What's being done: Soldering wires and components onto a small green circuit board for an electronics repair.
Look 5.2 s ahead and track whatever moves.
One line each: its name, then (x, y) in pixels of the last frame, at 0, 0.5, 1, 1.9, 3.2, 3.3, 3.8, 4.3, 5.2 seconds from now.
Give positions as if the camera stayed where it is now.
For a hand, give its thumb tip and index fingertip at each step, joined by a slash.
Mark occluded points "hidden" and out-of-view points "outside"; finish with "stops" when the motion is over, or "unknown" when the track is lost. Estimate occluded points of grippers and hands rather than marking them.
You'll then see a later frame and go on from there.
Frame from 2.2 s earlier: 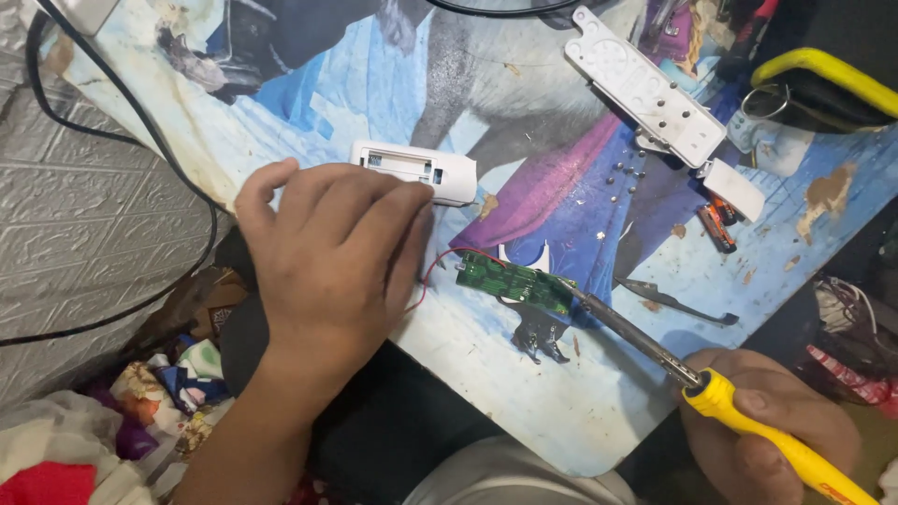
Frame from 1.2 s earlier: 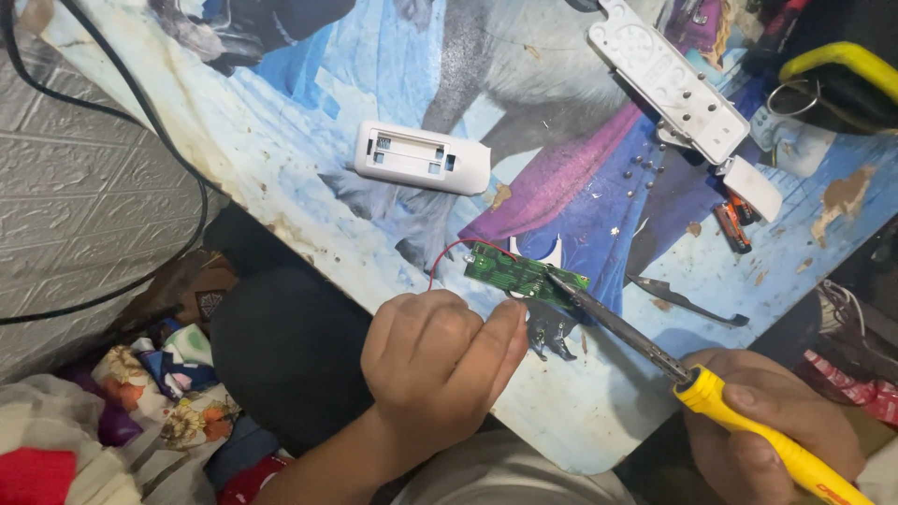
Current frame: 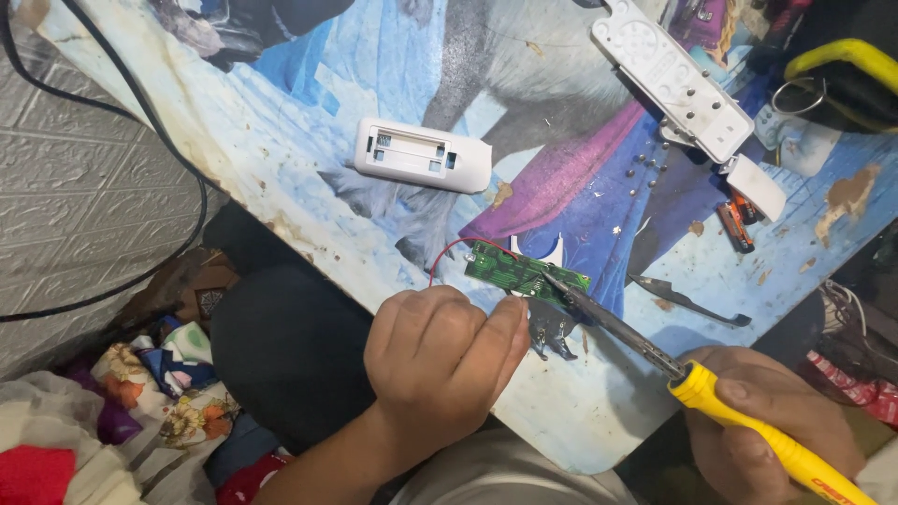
yellow-handled soldering iron: (695, 386) (695, 386) (695, 385) (693, 386) (719, 391) (723, 391) (718, 366) (670, 272) (660, 255)
green circuit board with red wire: (526, 276) (526, 276) (526, 276) (526, 276) (526, 276) (526, 276) (519, 284) (536, 303) (529, 290)
left hand: (521, 302)/(510, 311) (519, 300)/(509, 312) (522, 302)/(510, 311) (521, 301)/(511, 309) (420, 184)/(416, 166) (449, 197)/(450, 173) (496, 290)/(494, 256) (517, 321)/(500, 281) (514, 302)/(497, 272)
right hand: (749, 424)/(723, 364) (747, 426)/(723, 366) (748, 430)/(725, 378) (743, 428)/(721, 370) (742, 401)/(726, 446) (766, 439)/(764, 397) (734, 424)/(737, 400) (573, 360)/(647, 332) (577, 341)/(637, 311)

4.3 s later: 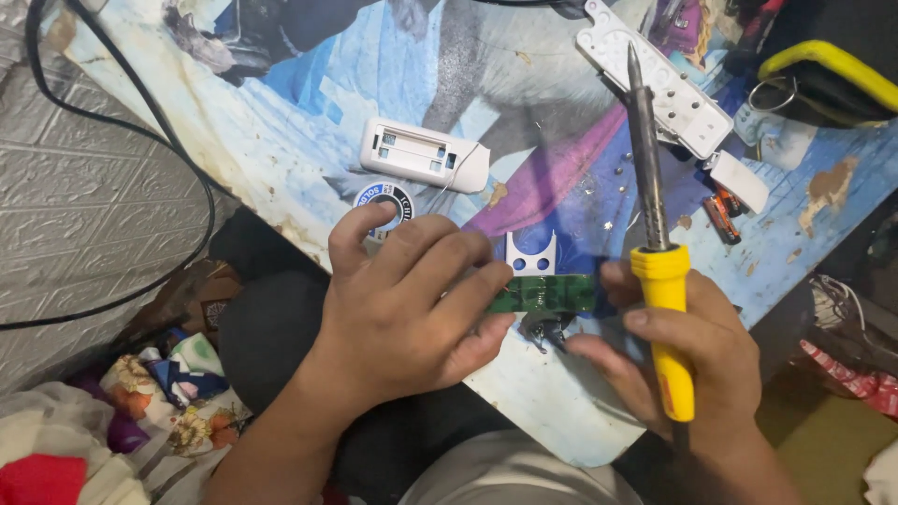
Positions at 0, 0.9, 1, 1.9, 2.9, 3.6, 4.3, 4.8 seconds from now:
yellow-handled soldering iron: (659, 265) (649, 249) (651, 249) (737, 264) (494, 300) (380, 141) (275, 136) (251, 141)
green circuit board with red wire: (530, 293) (524, 280) (522, 277) (527, 280) (520, 335) (520, 335) (520, 335) (514, 285)
black tweezers: (678, 296) (678, 296) (678, 296) (678, 296) (678, 296) (678, 296) (662, 314) (647, 336)
left hand: (513, 312)/(497, 276) (511, 296)/(494, 269) (508, 292)/(492, 268) (465, 269)/(482, 259) (482, 443)/(478, 336) (320, 212)/(332, 162) (265, 232)/(181, 167) (514, 304)/(506, 267)
right hand: (571, 354)/(639, 323) (573, 335)/(628, 303) (576, 337)/(630, 303) (694, 325)/(748, 301) outside/(521, 438) (632, 492)/(615, 431) (668, 310)/(669, 289) (658, 327)/(656, 298)

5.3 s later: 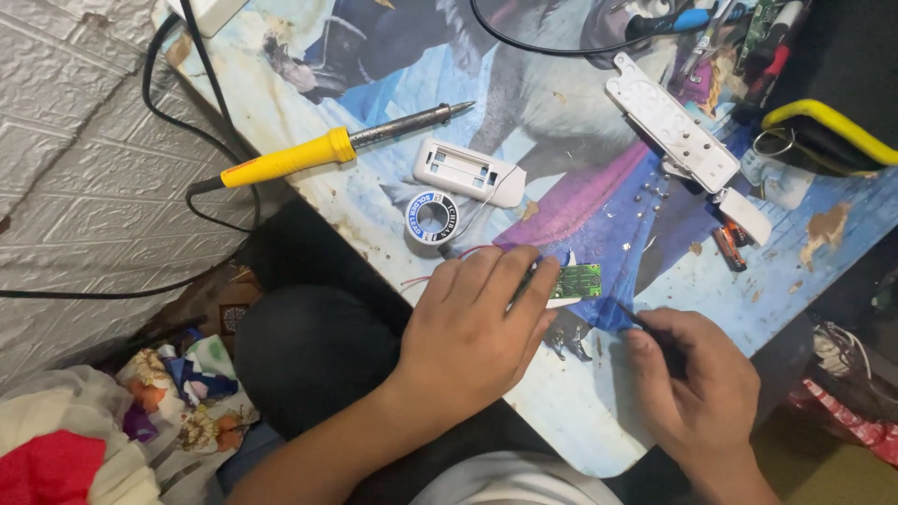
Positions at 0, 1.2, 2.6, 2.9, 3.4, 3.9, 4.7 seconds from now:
yellow-handled soldering iron: (337, 146) (295, 128) (282, 141) stops
black tweezers: (662, 339) (650, 339) (612, 331) (607, 340) stops
left hand: (556, 307)/(552, 261) (264, 182)/(233, 128) (541, 301)/(538, 253) (537, 309)/(541, 259) (543, 306)/(545, 267) stops
right hand: (639, 337)/(645, 317) (637, 332)/(644, 313) (597, 334)/(603, 304) (587, 334)/(593, 311) (584, 332)/(588, 318) (586, 332)/(589, 318) (582, 327)/(580, 311)

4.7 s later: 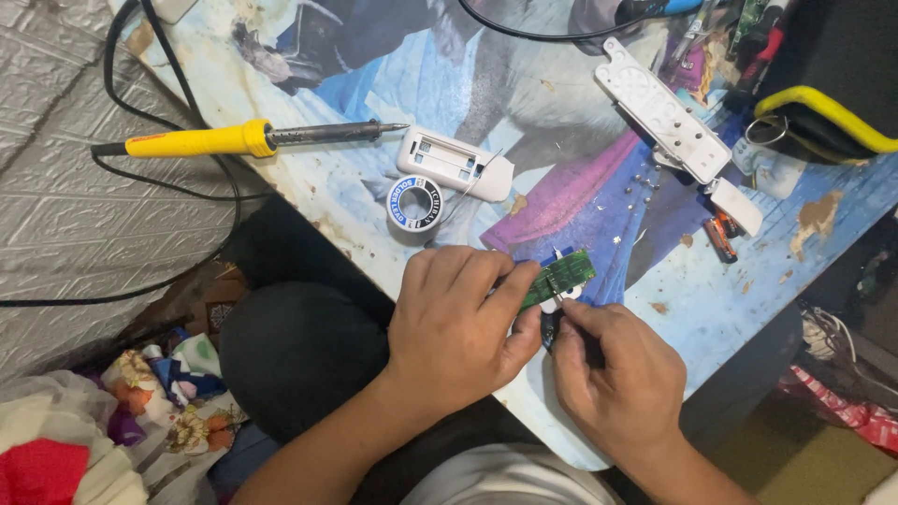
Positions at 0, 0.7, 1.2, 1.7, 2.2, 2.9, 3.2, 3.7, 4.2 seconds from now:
green circuit board with red wire: (546, 283) (546, 281) (545, 281) (545, 281) (546, 283) (554, 289) (554, 294) (548, 303) (546, 303)
black tweezers: (591, 344) (585, 345) (596, 347) (586, 346) (585, 348) (672, 293) (634, 289) (614, 289) (613, 289)
left hand: (535, 302)/(532, 269) (536, 301)/(533, 269) (535, 302)/(533, 269) (535, 302)/(532, 269) (536, 303)/(531, 272) (536, 308)/(542, 274) (537, 312)/(546, 278) (564, 319)/(552, 281) (552, 314)/(547, 284)
right hand: (573, 323)/(570, 307) (568, 322)/(566, 306) (580, 329)/(582, 312) (568, 323)/(565, 305) (567, 327)/(566, 308) (649, 299)/(639, 263) (598, 301)/(613, 257) (592, 301)/(601, 258) (586, 304)/(592, 263)

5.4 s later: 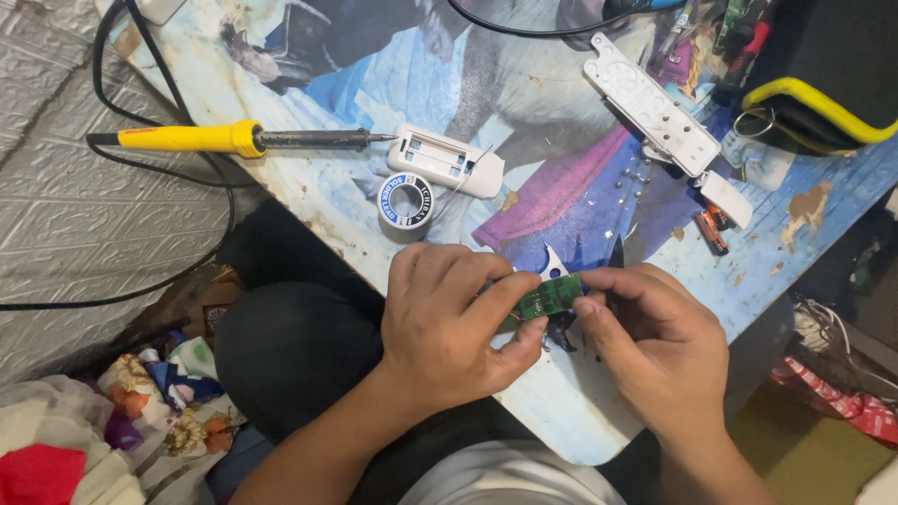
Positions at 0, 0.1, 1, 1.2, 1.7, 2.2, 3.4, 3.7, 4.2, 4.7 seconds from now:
green circuit board with red wire: (536, 302) (537, 300) (528, 290) (529, 288) (524, 286) (521, 274) (535, 286) (532, 286) (533, 284) (538, 282)
black tweezers: (615, 295) (616, 294) (635, 291) (637, 275) hidden hidden (644, 297) stops
small white plastic piece with holes: (553, 268) (553, 268) (553, 268) (553, 268) (557, 284) (553, 287) (542, 294) stops
left hand: (541, 308)/(533, 283) (540, 308)/(532, 282) (542, 305)/(532, 263) (537, 309)/(528, 260) (528, 303)/(528, 247) (527, 291)/(521, 237) (547, 309)/(541, 250) (553, 313)/(544, 245) (544, 306)/(546, 247) (533, 325)/(538, 276)
right hand: (583, 300)/(583, 280) (585, 299)/(585, 279) (624, 299)/(619, 280) (611, 301)/(616, 277) (562, 305)/(573, 274) (562, 306)/(576, 274) (562, 319)/(599, 297) (569, 309)/(588, 284) (577, 301)/(587, 285) (632, 301)/(638, 301)

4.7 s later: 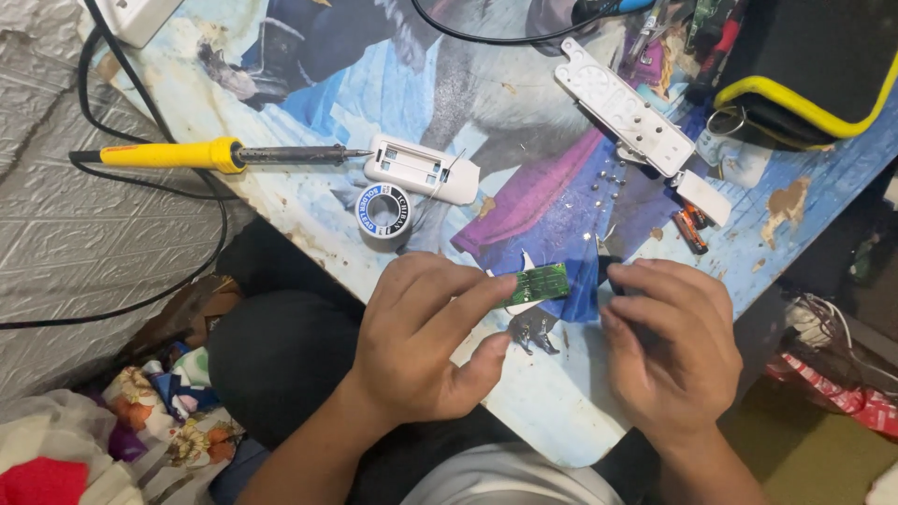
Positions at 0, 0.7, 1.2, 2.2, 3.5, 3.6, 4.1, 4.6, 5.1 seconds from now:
yellow-handled soldering iron: (226, 154) (226, 154) (226, 154) (127, 263) (636, 286) (638, 288) (629, 294) (647, 301) (613, 262)
left hand: (503, 333)/(509, 284) (334, 277)/(350, 262) (214, 193)/(204, 117) (154, 290)/(87, 236) (473, 242)/(465, 272) (484, 257)/(477, 278) (536, 348)/(525, 350) (467, 319)/(466, 324) (438, 226)/(434, 238)
right hand: (607, 305)/(613, 304) (629, 316)/(640, 323) (626, 317)/(638, 324) (529, 162)/(498, 137) (579, 322)/(585, 327) (570, 322)/(587, 331) (556, 344)/(591, 354) (581, 352)/(608, 359) (547, 303)/(573, 301)

